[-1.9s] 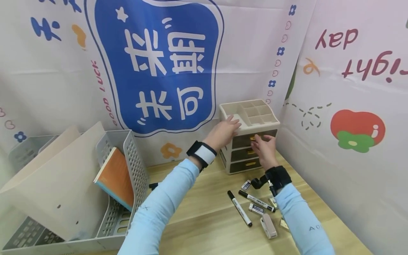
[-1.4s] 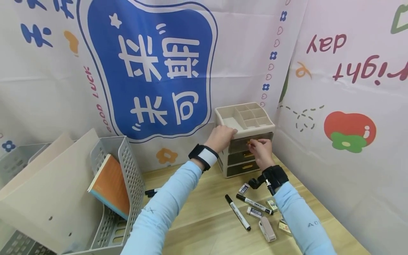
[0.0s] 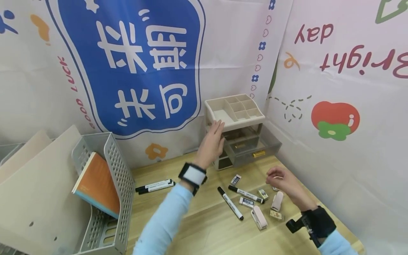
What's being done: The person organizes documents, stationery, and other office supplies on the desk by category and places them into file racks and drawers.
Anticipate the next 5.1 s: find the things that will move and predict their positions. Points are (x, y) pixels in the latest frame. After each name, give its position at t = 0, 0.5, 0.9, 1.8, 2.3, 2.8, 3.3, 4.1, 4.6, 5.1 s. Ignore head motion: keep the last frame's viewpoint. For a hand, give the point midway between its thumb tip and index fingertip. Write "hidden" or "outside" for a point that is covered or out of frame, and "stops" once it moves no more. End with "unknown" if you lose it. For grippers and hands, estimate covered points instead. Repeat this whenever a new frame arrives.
white eraser with blue sleeve: (247, 203) (247, 203) (243, 201) (242, 189) (250, 173) (243, 144) (232, 153) hidden hidden hidden
left hand: (219, 131) (229, 163) stops
right hand: (259, 176) (238, 196) (237, 200) (236, 190) (242, 174) (235, 140) (229, 151) (229, 146) (238, 180) (234, 177)

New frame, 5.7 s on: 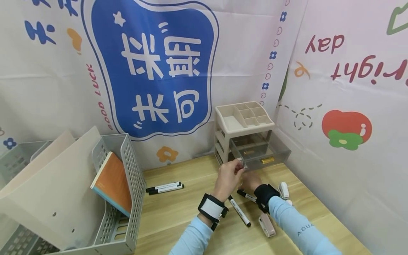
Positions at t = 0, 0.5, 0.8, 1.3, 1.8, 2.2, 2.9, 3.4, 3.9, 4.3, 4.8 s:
white eraser with blue sleeve: (242, 185) (241, 184) (245, 183) (253, 188) (249, 151) (244, 159) (247, 161) stops
right hand: (234, 181) (234, 181) (237, 179) (244, 181) (244, 148) (239, 156) (242, 156) (251, 145) (267, 185) (267, 201) (267, 202)

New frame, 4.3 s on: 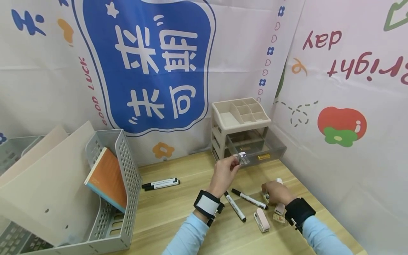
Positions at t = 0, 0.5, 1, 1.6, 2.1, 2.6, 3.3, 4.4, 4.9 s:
small yellow eraser: (266, 196) (267, 196) (269, 181) (261, 145) (250, 154) stops
right hand: (262, 198) (263, 199) (260, 182) (254, 146) (243, 153) (246, 153) (258, 155) (269, 220) (269, 217)

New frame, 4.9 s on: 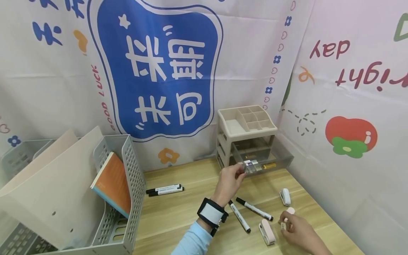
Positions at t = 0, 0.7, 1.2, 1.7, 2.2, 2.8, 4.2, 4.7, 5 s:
translucent gray drawer with gold handle: (263, 157) (263, 157) (263, 157) (263, 157) (263, 157) (258, 156) (253, 144) stops
small yellow eraser: (284, 225) (282, 194) (274, 170) (265, 152) (260, 161) (261, 163) hidden hidden hidden
left hand: (240, 173) (240, 173) (240, 174) (240, 174) (240, 173) (233, 164) (228, 136) stops
right hand: (275, 228) (273, 186) (264, 165) (257, 150) (255, 159) (263, 147) (252, 141) (248, 154) (254, 163)

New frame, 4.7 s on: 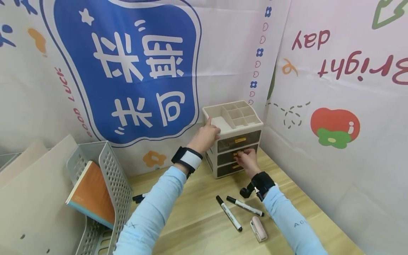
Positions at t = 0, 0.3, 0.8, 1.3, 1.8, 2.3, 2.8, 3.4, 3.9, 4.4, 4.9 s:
translucent gray drawer with gold handle: (237, 154) (241, 160) (248, 169) stops
white marker with black cap: (245, 206) (245, 206) (245, 206) (245, 206) (245, 206) (245, 206) (250, 202) (243, 170) (224, 170) stops
left hand: (214, 135) (213, 135) (212, 134) (216, 174) (226, 182) stops
right hand: (236, 151) (242, 160) (252, 177) (261, 203) (248, 205) (243, 207) (251, 207) (236, 170) (222, 171) (223, 167) (225, 214)

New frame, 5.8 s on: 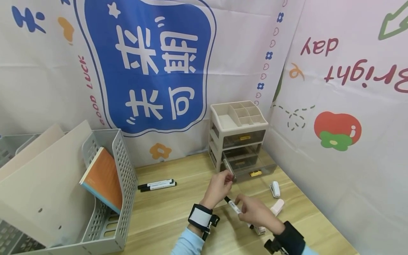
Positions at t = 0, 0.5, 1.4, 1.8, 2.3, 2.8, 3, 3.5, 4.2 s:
white marker with black cap: (238, 211) (254, 186) (232, 166) stops
white marker with black cap: (159, 187) (159, 187) (159, 187) (159, 187) (160, 187) (160, 189) (163, 192) (199, 185) (238, 187)
left hand: (227, 179) (227, 179) (227, 181) (197, 181) (162, 182) (164, 186) (169, 187) (206, 189) (227, 185)
right hand: (232, 210) (247, 186) (228, 165) (230, 160) (229, 168) (227, 176) (224, 179) (206, 185) (232, 183)

